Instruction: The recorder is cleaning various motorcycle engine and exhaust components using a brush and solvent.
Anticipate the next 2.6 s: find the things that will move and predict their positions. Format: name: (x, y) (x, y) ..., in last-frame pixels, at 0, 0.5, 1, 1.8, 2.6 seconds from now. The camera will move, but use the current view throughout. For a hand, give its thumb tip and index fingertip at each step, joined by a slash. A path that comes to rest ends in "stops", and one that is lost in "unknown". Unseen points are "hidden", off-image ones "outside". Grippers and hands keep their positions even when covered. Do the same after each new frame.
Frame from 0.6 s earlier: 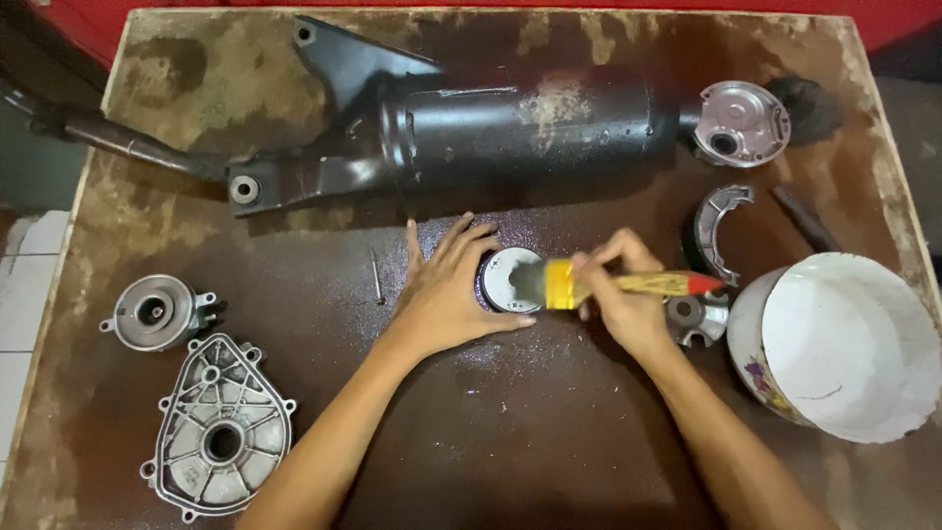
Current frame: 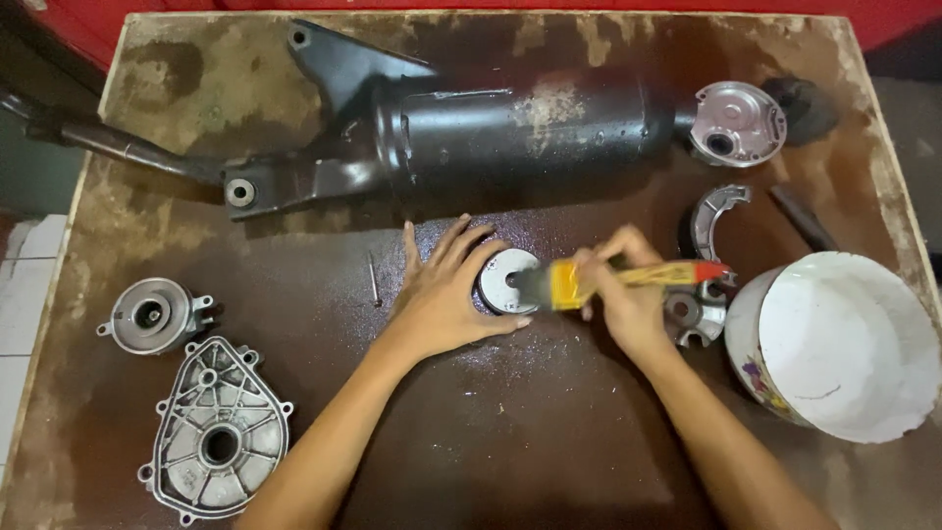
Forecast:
right hand: (582, 258)/(600, 264) (588, 263)/(599, 271) (583, 263)/(605, 285) (597, 242)/(613, 252) (584, 243)/(599, 254)

